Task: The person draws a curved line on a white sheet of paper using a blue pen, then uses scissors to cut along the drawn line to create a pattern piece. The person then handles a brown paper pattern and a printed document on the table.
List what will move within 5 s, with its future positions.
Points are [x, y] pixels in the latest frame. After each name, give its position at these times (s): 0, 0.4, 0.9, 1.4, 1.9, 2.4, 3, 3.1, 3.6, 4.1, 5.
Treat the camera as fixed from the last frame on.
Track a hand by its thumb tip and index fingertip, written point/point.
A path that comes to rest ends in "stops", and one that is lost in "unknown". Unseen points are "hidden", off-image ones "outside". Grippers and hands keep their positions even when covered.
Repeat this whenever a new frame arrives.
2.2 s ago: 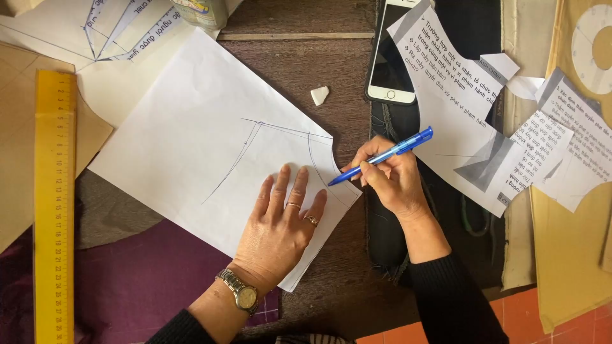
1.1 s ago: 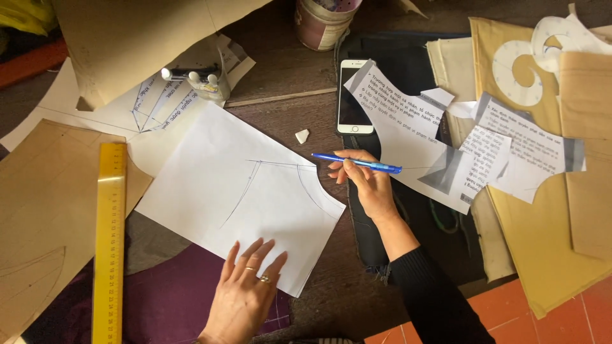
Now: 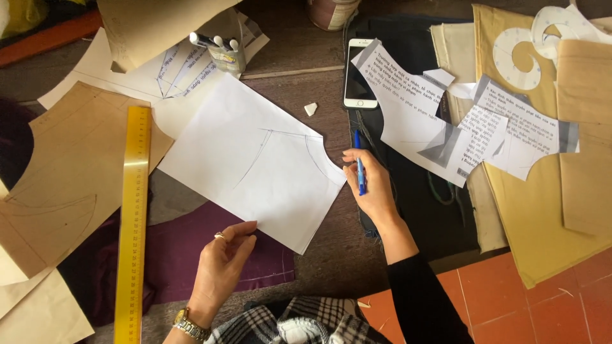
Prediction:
white paper pattern sheet: [251, 164] [253, 167] [260, 162] [243, 152] [247, 171] [256, 170] stops
blue ballpoint pen: [360, 162] [354, 159] [352, 145] [375, 158] [360, 158] [332, 141] stops
left hand: [253, 241]/[256, 226] [199, 190]/[192, 172] [193, 160]/[170, 154] [160, 172]/[156, 174] [195, 228]/[189, 225] [248, 184]/[248, 177] [289, 151]/[292, 140] stops
right hand: [345, 168]/[345, 156] [346, 169]/[342, 151] [352, 154]/[340, 129] [364, 153]/[360, 140] [339, 152]/[343, 150] [310, 142]/[313, 140] [316, 140]/[314, 139] [314, 140]/[312, 139] [314, 142]/[312, 141] stops

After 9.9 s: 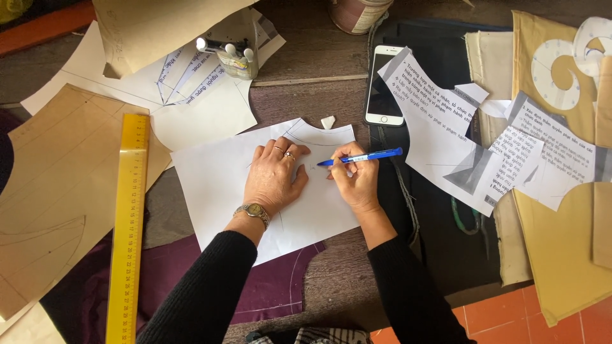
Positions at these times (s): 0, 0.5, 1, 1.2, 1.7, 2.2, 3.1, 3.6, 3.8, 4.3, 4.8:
blue ballpoint pen: [360, 158] [360, 158] [361, 158] [363, 156] [362, 157] [364, 156] [367, 155] [376, 160] stops
right hand: [334, 162]/[335, 161] [336, 162]/[335, 161] [337, 161]/[336, 162] [337, 160]/[338, 160] [337, 160]/[338, 160] [340, 160]/[341, 160] [342, 158]/[341, 158] [349, 158]/[350, 153] [348, 161]/[348, 160] stops

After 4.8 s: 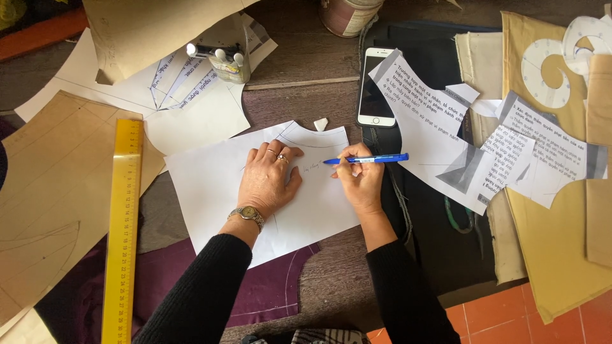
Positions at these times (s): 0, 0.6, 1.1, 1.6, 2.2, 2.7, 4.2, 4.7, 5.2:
blue ballpoint pen: [365, 160] [368, 159] [369, 158] [370, 158] [368, 157] [373, 157] [380, 170] [370, 166] [353, 168]
left hand: [295, 173]/[298, 158] [295, 173]/[299, 157] [295, 173]/[298, 156] [295, 174]/[299, 157] [295, 173]/[298, 156] [296, 173]/[299, 156] [211, 233]/[201, 220] [209, 231]/[202, 220] [207, 244]/[196, 245]
right hand: [340, 161]/[340, 160] [341, 161]/[342, 159] [343, 160]/[343, 158] [345, 160]/[344, 158] [343, 161]/[344, 157] [347, 159]/[348, 157] [359, 164]/[351, 153] [347, 161]/[345, 159] [348, 158]/[342, 150]

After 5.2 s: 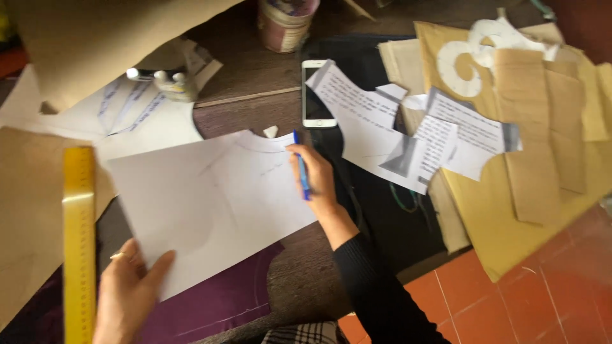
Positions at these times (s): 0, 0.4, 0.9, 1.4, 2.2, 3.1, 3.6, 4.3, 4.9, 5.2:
white paper pattern sheet: [212, 205] [203, 218] [188, 236] [46, 223] [177, 229] [217, 234] stops
blue ballpoint pen: [301, 166] [295, 145] stops
large green-handled scissors: [406, 194] [406, 194] [406, 190] [396, 200] [487, 193] [385, 278] [389, 286] [388, 287] [382, 281] [387, 283]
long printed paper pattern piece: [368, 127] [368, 127] [368, 127] [366, 142] stops
small printed paper pattern piece: [435, 145] [435, 145] [435, 145] [431, 173] stops
right hand: [295, 157]/[289, 151] [329, 162]/[329, 143] [412, 201]/[424, 198] [407, 231]/[419, 213] [431, 279]/[426, 224] [418, 313]/[394, 280] [404, 292]/[395, 315] [398, 297]/[387, 310] [388, 294]/[381, 305] [394, 297]/[387, 305]

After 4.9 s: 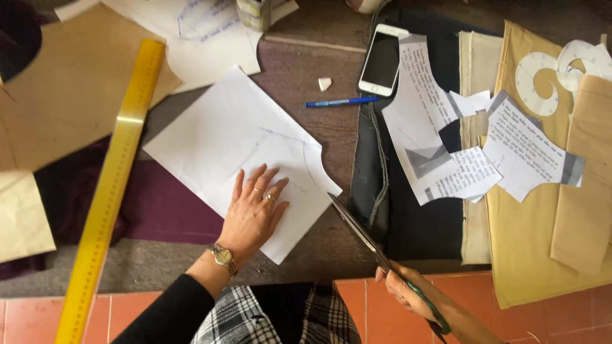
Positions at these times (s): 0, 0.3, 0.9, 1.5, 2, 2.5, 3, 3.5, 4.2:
white paper pattern sheet: [244, 162] [244, 162] [244, 162] [259, 169] [262, 168] [260, 171] [231, 187] [235, 211] [228, 208]
large green-handled scissors: [384, 260] [389, 263] [386, 252] [380, 249] [381, 253] [383, 253] [392, 258] [407, 290] [385, 252]
left hand: [286, 201]/[285, 179] [288, 194]/[286, 172] [288, 186]/[290, 165] [207, 135]/[184, 119] [225, 120]/[201, 107] [226, 119]/[210, 110] [162, 201]/[158, 214] [184, 260]/[151, 257] [300, 193]/[302, 167]
right hand: [386, 272]/[376, 283] [391, 278]/[381, 286] [390, 263]/[377, 275] [394, 263]/[381, 276] [388, 263]/[374, 280] [389, 262]/[376, 277] [408, 266]/[381, 276] [429, 294]/[396, 309] [391, 262]/[374, 271]

